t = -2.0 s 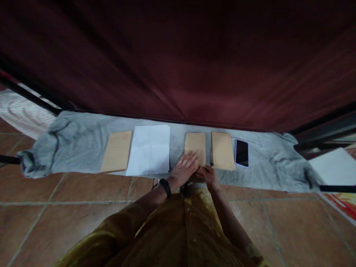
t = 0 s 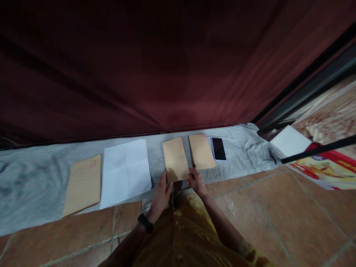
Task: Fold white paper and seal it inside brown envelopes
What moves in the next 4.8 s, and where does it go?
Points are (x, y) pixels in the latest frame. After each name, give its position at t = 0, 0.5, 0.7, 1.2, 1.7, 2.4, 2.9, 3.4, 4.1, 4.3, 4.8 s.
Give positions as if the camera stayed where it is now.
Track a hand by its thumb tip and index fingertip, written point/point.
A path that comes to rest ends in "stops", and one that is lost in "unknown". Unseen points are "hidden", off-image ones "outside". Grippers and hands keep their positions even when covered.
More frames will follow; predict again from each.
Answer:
brown envelope: (176, 159) (196, 150) (202, 150) (203, 151) (203, 151) (203, 151) (203, 151) (200, 154) stops
left hand: (171, 182)/(167, 172) (193, 165)/(192, 164) (196, 164)/(195, 160) (197, 164)/(194, 158) (199, 167)/(196, 157) (196, 168)/(198, 163) (197, 170)/(198, 163) (163, 183)/(159, 171) (135, 196)/(133, 188) (135, 198)/(133, 188) (131, 197)/(124, 185)
right hand: (189, 175)/(187, 173) (208, 163)/(207, 162) (213, 161)/(212, 160) (216, 163)/(214, 160) (215, 163)/(214, 161) (214, 165)/(213, 162) (214, 164)/(213, 162) (202, 176)/(200, 173) (151, 185)/(147, 185) (148, 187)/(146, 188) (146, 179)/(147, 180)

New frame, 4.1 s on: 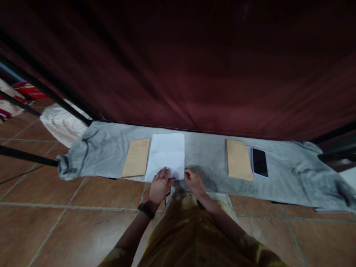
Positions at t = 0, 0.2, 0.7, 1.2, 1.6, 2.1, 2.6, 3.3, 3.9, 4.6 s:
white sheet of paper: (166, 156) (167, 157) (168, 156) (195, 169) (199, 162) (206, 146) (201, 169) (201, 166) (201, 160) (200, 157)
left hand: (171, 179)/(170, 171) (170, 180)/(170, 171) (170, 178)/(166, 167) (179, 163)/(179, 163) (189, 160)/(189, 157) (186, 141)/(187, 138) (179, 177)/(193, 172) (184, 180)/(187, 180) (185, 159)/(184, 162) (185, 155)/(183, 157)
right hand: (186, 175)/(182, 173) (183, 175)/(181, 175) (185, 167)/(184, 169) (215, 189)/(214, 188) (220, 172)/(218, 166) (234, 140)/(232, 138) (218, 183)/(213, 177) (216, 186)/(212, 181) (217, 168)/(216, 170) (216, 160)/(217, 161)

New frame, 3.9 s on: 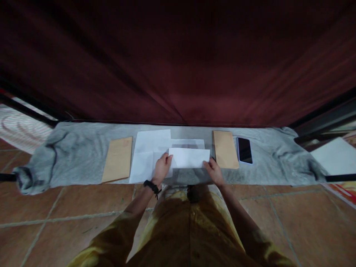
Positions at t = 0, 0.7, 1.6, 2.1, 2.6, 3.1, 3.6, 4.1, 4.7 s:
left hand: (171, 156)/(171, 159) (171, 152)/(170, 154) (172, 149)/(168, 150) (173, 149)/(169, 149) (173, 149)/(169, 148) (173, 149)/(169, 148) (172, 149)/(169, 148) (172, 149)/(170, 148) (173, 150)/(172, 147)
right hand: (204, 162)/(204, 164) (204, 154)/(205, 155) (203, 151)/(206, 153) (204, 151)/(206, 152) (203, 150)/(206, 151) (203, 150)/(206, 152) (203, 150)/(207, 149) (190, 153)/(190, 146) (186, 156)/(187, 148)

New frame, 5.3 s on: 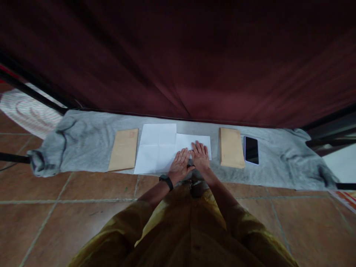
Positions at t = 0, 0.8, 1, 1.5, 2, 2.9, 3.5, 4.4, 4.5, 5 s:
left hand: (194, 167)/(191, 153) (188, 172)/(185, 157) (188, 172)/(185, 157) (188, 172)/(185, 157) (186, 172)/(183, 157) (195, 168)/(194, 154) (194, 152)/(191, 142) (195, 166)/(196, 156) stops
right hand: (192, 152)/(193, 144) (205, 156)/(206, 148) (199, 159)/(200, 150) (194, 165)/(193, 157) (202, 167)/(202, 157) (202, 166)/(202, 157) (202, 166)/(202, 157) (203, 164)/(202, 156) (204, 159)/(202, 152) (201, 139)/(200, 135)

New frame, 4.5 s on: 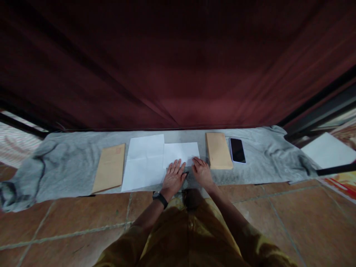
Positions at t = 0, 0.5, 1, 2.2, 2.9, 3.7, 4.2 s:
left hand: (185, 174)/(185, 164) (185, 175)/(185, 165) (184, 175)/(184, 162) (182, 181)/(184, 172) (184, 183)/(183, 174) (184, 185)/(188, 173) (186, 187)/(188, 174)
right hand: (193, 165)/(191, 159) (189, 146)/(187, 143) (191, 146)/(189, 146) (195, 163)/(196, 166) (178, 166)/(173, 163) (176, 148)/(174, 143) (186, 167)/(183, 159)

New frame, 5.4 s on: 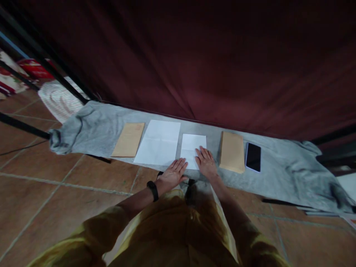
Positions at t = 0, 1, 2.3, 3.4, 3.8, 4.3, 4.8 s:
white sheet of paper: (193, 151) (194, 151) (196, 160) (197, 153) stops
left hand: (186, 177)/(188, 165) (183, 167)/(190, 162) (178, 172)/(186, 169) (185, 154)/(184, 157) (186, 153)/(184, 154) (186, 151)/(183, 152) (185, 154)/(184, 148)
right hand: (197, 158)/(196, 150) (202, 172)/(201, 162) (208, 178)/(201, 171) (208, 161)/(209, 160) stops

